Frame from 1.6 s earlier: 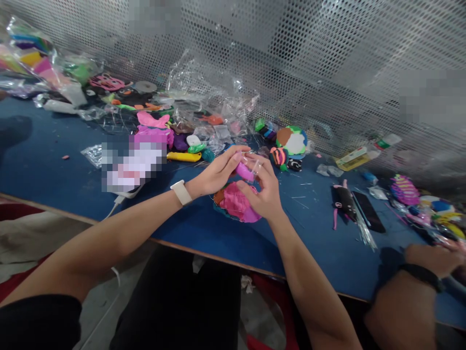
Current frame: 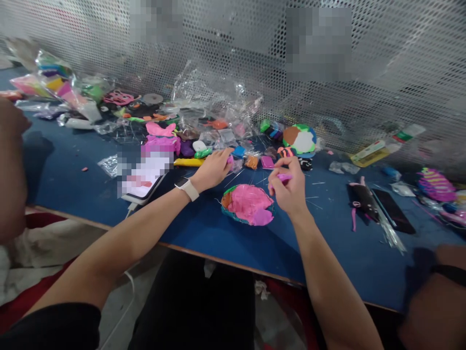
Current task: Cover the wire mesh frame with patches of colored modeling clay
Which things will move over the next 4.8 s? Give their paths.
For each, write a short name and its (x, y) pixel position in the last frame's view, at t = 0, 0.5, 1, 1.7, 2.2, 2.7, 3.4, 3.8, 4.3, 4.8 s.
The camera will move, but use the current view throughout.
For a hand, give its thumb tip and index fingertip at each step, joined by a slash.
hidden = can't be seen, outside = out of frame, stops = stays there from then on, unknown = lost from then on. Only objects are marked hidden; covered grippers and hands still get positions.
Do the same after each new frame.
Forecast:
wire mesh frame with clay patches: (248, 204) (248, 204) (248, 204) (248, 205) (256, 196) (258, 195) (255, 183) (256, 184) (259, 185) (257, 182)
small plastic bag of pink clay: (230, 161) (234, 163) (239, 165) stops
piece of pink clay: (282, 178) (269, 161) (275, 173) (283, 188) (293, 180) (304, 175) (302, 177) (294, 174) (299, 173) (295, 169)
left hand: (230, 163)/(234, 151) (253, 181)/(266, 170) (248, 176)/(249, 170) (248, 202)/(234, 200) (261, 187)/(263, 190) (257, 172)/(268, 182) (246, 158)/(261, 165) (250, 161)/(264, 166) (254, 165)/(263, 162) (250, 160)/(261, 160)
right hand: (267, 174)/(273, 173) (270, 166)/(264, 157) (269, 165)/(260, 166) (264, 190)/(260, 191) (267, 175)/(263, 173) (316, 157)/(288, 163) (319, 156)/(286, 163) (276, 164)/(274, 158) (282, 159)/(274, 160) (299, 157)/(291, 160)

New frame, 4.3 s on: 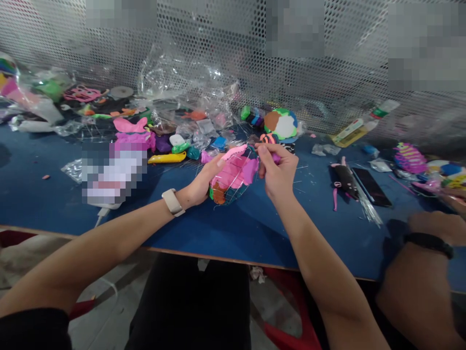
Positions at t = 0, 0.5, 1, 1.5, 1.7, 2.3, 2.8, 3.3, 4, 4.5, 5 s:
wire mesh frame with clay patches: (233, 175) (231, 171) (228, 171) (224, 166) (227, 171) (231, 177) (233, 184) (233, 183) (236, 183) (234, 183) (232, 182)
piece of pink clay: (276, 158) (273, 155) (268, 153) (258, 153) (257, 155) (249, 164) (241, 165) (239, 166) (239, 172) (238, 170) (234, 169)
left hand: (228, 155)/(241, 151) (224, 149)/(239, 149) (218, 144)/(236, 148) (214, 143)/(225, 148) (219, 146)/(232, 150) (231, 157)/(241, 152) (230, 167)/(243, 159) (237, 169)/(243, 161) (238, 169)/(247, 159) (240, 167)/(248, 160) (243, 165)/(244, 165)
right hand: (258, 145)/(252, 147) (275, 142)/(268, 146) (266, 144)/(259, 142) (263, 141)/(255, 152) (262, 144)/(257, 155) (252, 153)/(248, 158) (243, 159)/(242, 159) (235, 162)/(242, 164) (245, 168)/(245, 166) (245, 164)/(246, 164) (241, 166)/(240, 151)

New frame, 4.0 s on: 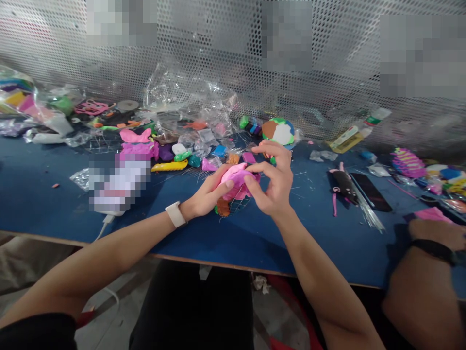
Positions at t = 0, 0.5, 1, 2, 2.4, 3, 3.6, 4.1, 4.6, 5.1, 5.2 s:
wire mesh frame with clay patches: (234, 190) (233, 189) (231, 189) (228, 181) (228, 186) (229, 186) (225, 173) (222, 170) (227, 170) (230, 168) (230, 167)
piece of pink clay: (237, 179) (236, 178) (233, 176) (219, 163) (221, 173) (223, 174) (218, 167) (212, 162) (218, 166) (221, 171) (221, 171)
left hand: (236, 177)/(245, 166) (238, 174)/(246, 168) (241, 173)/(243, 172) (216, 149)/(229, 158) (228, 156)/(230, 171) (227, 155)/(225, 175) (213, 152)/(222, 156) (218, 149)/(220, 163) (224, 159)/(232, 150) (232, 166)/(236, 153) (231, 165)/(233, 150)
right hand: (243, 175)/(243, 174) (243, 172)/(244, 172) (239, 173)/(238, 159) (232, 174)/(233, 153) (226, 172)/(228, 158) (233, 169)/(241, 157) (223, 175)/(231, 173) (221, 174)/(221, 175) (221, 168)/(220, 184) (229, 169)/(224, 188) (229, 168)/(225, 185)

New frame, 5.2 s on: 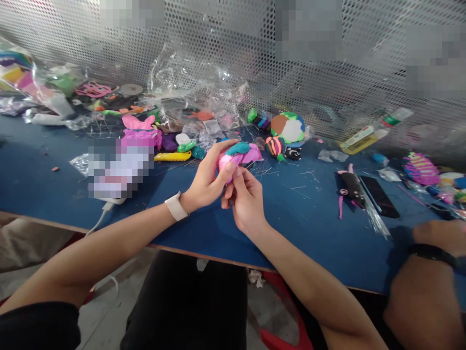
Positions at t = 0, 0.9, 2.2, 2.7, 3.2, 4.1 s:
left hand: (238, 159)/(241, 143) (230, 160)/(240, 134) (236, 164)/(241, 159) (233, 162)/(239, 133) (237, 159)/(242, 144) (230, 141)/(214, 164)
right hand: (237, 161)/(230, 179) (228, 168)/(232, 175) (233, 166)/(235, 178) (224, 170)/(230, 180) (225, 171)/(229, 182) (214, 180)/(221, 182)

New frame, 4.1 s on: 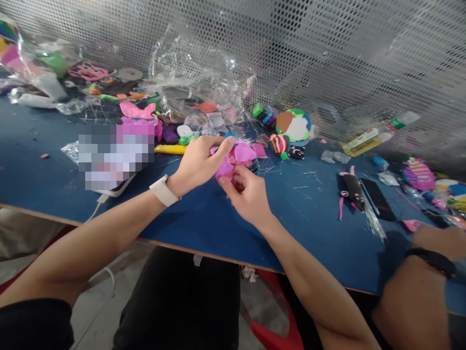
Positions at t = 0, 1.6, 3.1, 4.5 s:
wire mesh frame with clay patches: (236, 161) (240, 154) (225, 172) (230, 208)
piece of pink clay: (224, 166) (230, 160) (214, 153) (211, 212)
right hand: (217, 176)/(224, 179) (222, 180)/(226, 162) (234, 163)/(227, 154) (246, 160)/(248, 154)

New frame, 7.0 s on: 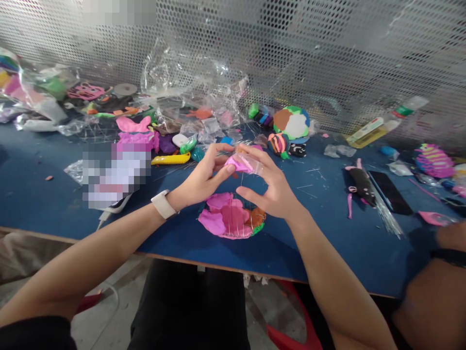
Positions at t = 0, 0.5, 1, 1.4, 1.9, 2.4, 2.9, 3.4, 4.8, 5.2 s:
small plastic bag of pink clay: (243, 163) (238, 161) (235, 168) (242, 163) (217, 151) stops
small plastic bag of blue clay: (226, 142) (226, 142) (226, 142) (226, 142) (228, 142) (233, 123) (233, 161) (237, 157) (234, 164) (234, 166)
left hand: (236, 164)/(236, 155) (228, 151)/(220, 162) (220, 162)/(215, 169) (216, 176)/(213, 180) (217, 181)/(216, 185) (219, 174)/(218, 177) (225, 162)/(229, 164) (228, 167)/(230, 172) (233, 175)/(229, 180) (226, 171)/(224, 176)
right hand: (232, 192)/(231, 155) (232, 189)/(230, 152) (243, 170)/(245, 171) (244, 163)/(254, 162) (232, 150)/(228, 138) (232, 129)/(228, 123) (230, 166)/(224, 153) (236, 161)/(241, 154) (235, 175)/(239, 180) (238, 174)/(245, 180)

